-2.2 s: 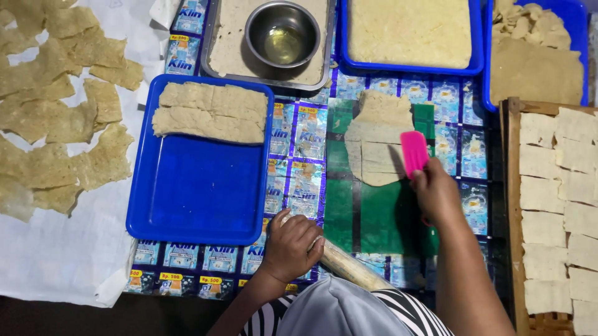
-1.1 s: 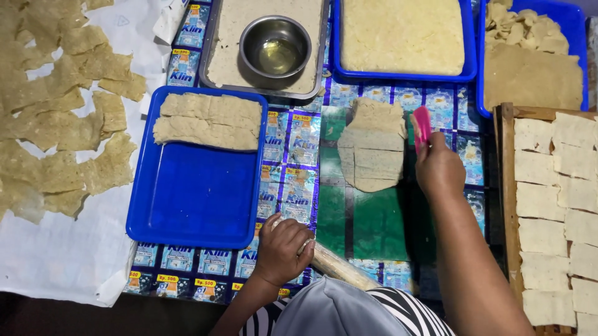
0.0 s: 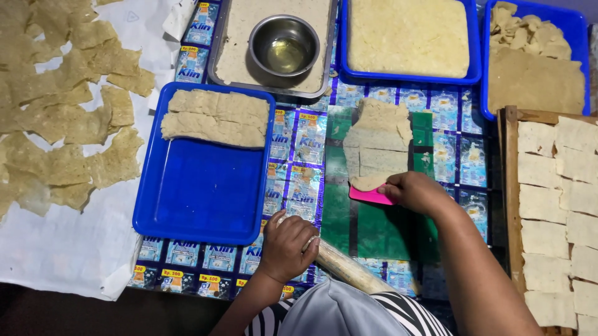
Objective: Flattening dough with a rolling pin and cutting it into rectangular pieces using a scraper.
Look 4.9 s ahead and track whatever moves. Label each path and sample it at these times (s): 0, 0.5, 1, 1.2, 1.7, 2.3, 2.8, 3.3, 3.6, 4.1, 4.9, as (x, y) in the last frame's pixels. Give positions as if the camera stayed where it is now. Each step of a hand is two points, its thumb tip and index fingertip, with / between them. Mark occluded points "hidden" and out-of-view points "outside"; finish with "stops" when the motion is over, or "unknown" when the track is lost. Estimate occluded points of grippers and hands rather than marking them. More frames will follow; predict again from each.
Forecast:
pink plastic scraper: (377, 196) (396, 163) (369, 210) (366, 203) (377, 161) (429, 119) (423, 183) (411, 176) (384, 167) (374, 177) (475, 219)
rectangular dough piece: (383, 161) (383, 161) (383, 161) (383, 161) (383, 161) (383, 161) (383, 161) (383, 161) (372, 160) (344, 161) (435, 205)
left hand: (316, 236)/(316, 234) (316, 238)/(317, 234) (316, 237)/(317, 234) (316, 237)/(317, 234) (318, 236)/(317, 232) (315, 235)/(316, 232) (315, 238)/(315, 234) (348, 194)/(357, 187) (377, 139)/(376, 154) (336, 157)/(327, 156) (438, 201)/(435, 195)
right hand: (382, 189)/(390, 197) (399, 155)/(391, 166) (370, 203)/(367, 213) (366, 198)/(366, 207) (381, 152)/(374, 164) (438, 139)/(439, 128) (424, 190)/(424, 194) (406, 186)/(408, 189) (390, 195)/(395, 184) (372, 185)/(374, 190) (483, 204)/(455, 197)

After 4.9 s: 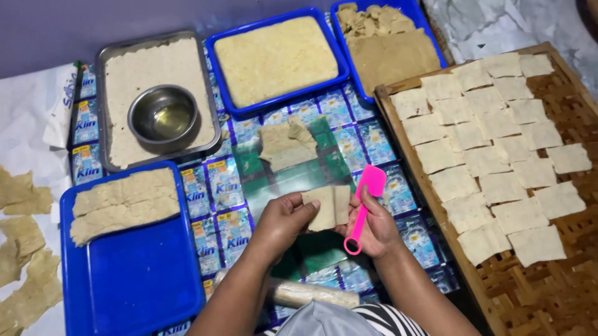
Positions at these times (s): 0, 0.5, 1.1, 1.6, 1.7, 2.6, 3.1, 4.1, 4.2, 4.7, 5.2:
pink plastic scraper: (365, 203) (563, 88) (557, 68) (561, 64) (558, 63) (394, 160) (364, 181) (323, 150) stops
wooden rolling pin: (288, 293) (288, 293) (288, 293) (288, 293) (288, 293) (288, 293) (296, 274) (287, 141) (288, 146) (289, 155) (292, 169)
rectangular dough piece: (326, 207) (494, 112) (502, 93) (505, 93) (505, 93) (507, 86) (507, 86) hidden hidden hidden hidden
left hand: (313, 207)/(316, 200) (420, 178)/(418, 167) (339, 218)/(338, 209) (324, 224)/(325, 215) (326, 222)/(328, 214) (299, 245)/(293, 227) (255, 295)/(248, 267) (244, 128)/(242, 134) (245, 133)/(242, 138) (248, 144)/(245, 148) (251, 160)/(248, 162)
right hand: (366, 188)/(342, 192) (534, 95)/(518, 107) (535, 71)/(524, 89) (538, 69)/(528, 86) (536, 69)/(533, 81) (399, 179)/(394, 182) (378, 191)/(387, 173) (302, 111)/(313, 117) (302, 116)/(312, 122) (303, 122)/(313, 127) (307, 140)/(318, 142)

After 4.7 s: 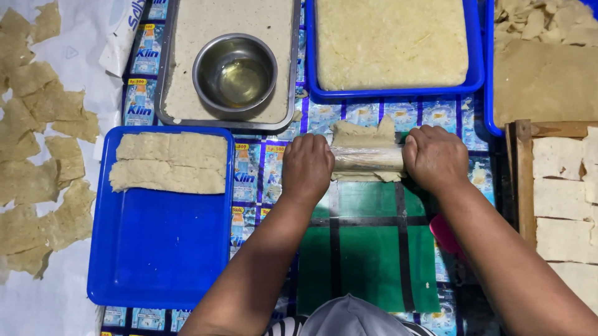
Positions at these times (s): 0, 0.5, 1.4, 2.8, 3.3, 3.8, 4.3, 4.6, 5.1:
wooden rolling pin: (366, 159) (364, 178) (365, 212) (364, 210) (359, 211) (358, 217) (355, 172) (357, 201) (361, 212)
left hand: (328, 148)/(322, 149) (325, 169)/(319, 169) (329, 203)/(322, 173) (326, 196)/(319, 168) (323, 197)/(316, 169) (328, 211)/(323, 179) (316, 131)/(300, 100) (324, 195)/(318, 167) (319, 192)/(310, 165)
right hand: (408, 138)/(417, 148) (402, 160)/(412, 164) (405, 199)/(420, 169) (409, 186)/(422, 158) (399, 189)/(411, 164) (395, 197)/(414, 170) (388, 114)/(413, 81) (396, 186)/(400, 158) (402, 183)/(405, 162)

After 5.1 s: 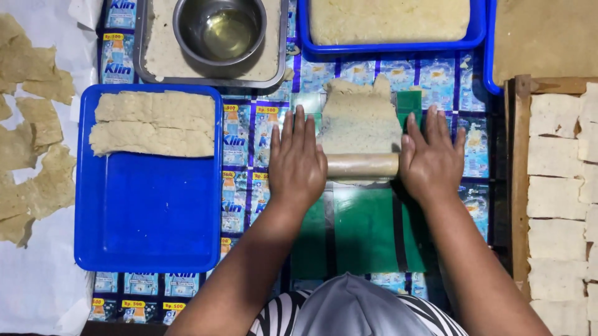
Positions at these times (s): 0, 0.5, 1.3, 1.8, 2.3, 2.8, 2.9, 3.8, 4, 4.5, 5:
pink plastic scraper: (467, 220) (467, 220) (467, 220) (467, 220) (467, 220) (452, 207) (451, 203) (458, 173) (462, 156) (450, 159) (442, 158)
wooden rolling pin: (363, 165) (363, 149) (364, 120) (360, 139) (370, 163) (358, 210) (349, 226) (336, 245) (338, 246) stops
left hand: (320, 145)/(311, 118) (322, 116)/(310, 87) (330, 83)/(319, 42) (333, 126)/(321, 91) (341, 174)/(339, 139) (314, 210)/(326, 189) (307, 228)/(318, 207) (306, 255)/(305, 230) stops
right hand: (405, 137)/(409, 116) (405, 106)/(418, 78) (390, 55)/(417, 17) (389, 110)/(405, 82) (391, 179)/(407, 146) (454, 220)/(460, 201) (457, 218)/(460, 198) (468, 191)/(471, 177) (472, 169)/(474, 158) (455, 161)/(451, 151) (435, 154)/(431, 148)

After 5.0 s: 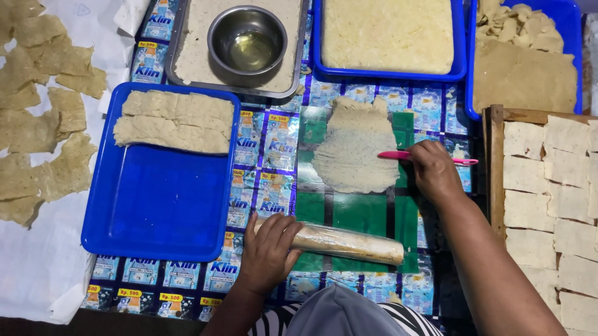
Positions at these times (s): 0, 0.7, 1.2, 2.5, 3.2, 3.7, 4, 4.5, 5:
pink plastic scraper: (419, 158) (376, 153) (354, 152) (398, 190) (412, 173) (440, 189) (434, 189) (410, 185) (372, 183)
wooden rolling pin: (330, 242) (329, 242) (330, 242) (328, 250) (326, 257) stops
left hand: (300, 251)/(299, 223) (301, 252)/(299, 224) (302, 252)/(300, 225) (319, 262)/(300, 232) (312, 251)/(300, 236) stops
right hand: (413, 159)/(409, 153) (369, 158)/(367, 152) (343, 156)/(343, 154) (400, 199)/(409, 200) (418, 188)/(426, 187) (449, 200)/(436, 186) (440, 197)/(428, 184) (419, 190)/(409, 180) (379, 181)/(371, 182)

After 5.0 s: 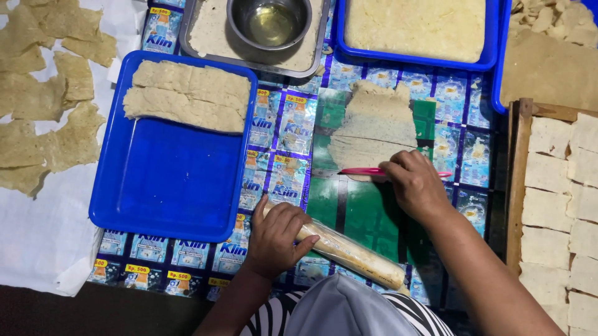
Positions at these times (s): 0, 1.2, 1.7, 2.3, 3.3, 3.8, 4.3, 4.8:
pink plastic scraper: (385, 172) (413, 172) (414, 165) (364, 166) (357, 155) (355, 151) (420, 179) (434, 154)
wooden rolling pin: (335, 245) (327, 256) (327, 254) (312, 251) (308, 252) (312, 253) (328, 264) (331, 261)
left hand: (319, 238)/(309, 220) (314, 232)/(305, 226) (313, 233)/(304, 226) (307, 236)/(301, 228) (302, 237)/(297, 229) (306, 238)/(299, 232) (310, 240)/(302, 235) (311, 237)/(303, 232)
right hand: (391, 171)/(383, 171) (409, 185)/(419, 189) (408, 179)/(414, 187) (360, 184)/(365, 188) (352, 175)/(360, 179) (351, 170)/(357, 171) (415, 194)/(416, 200) (438, 167)/(442, 172)

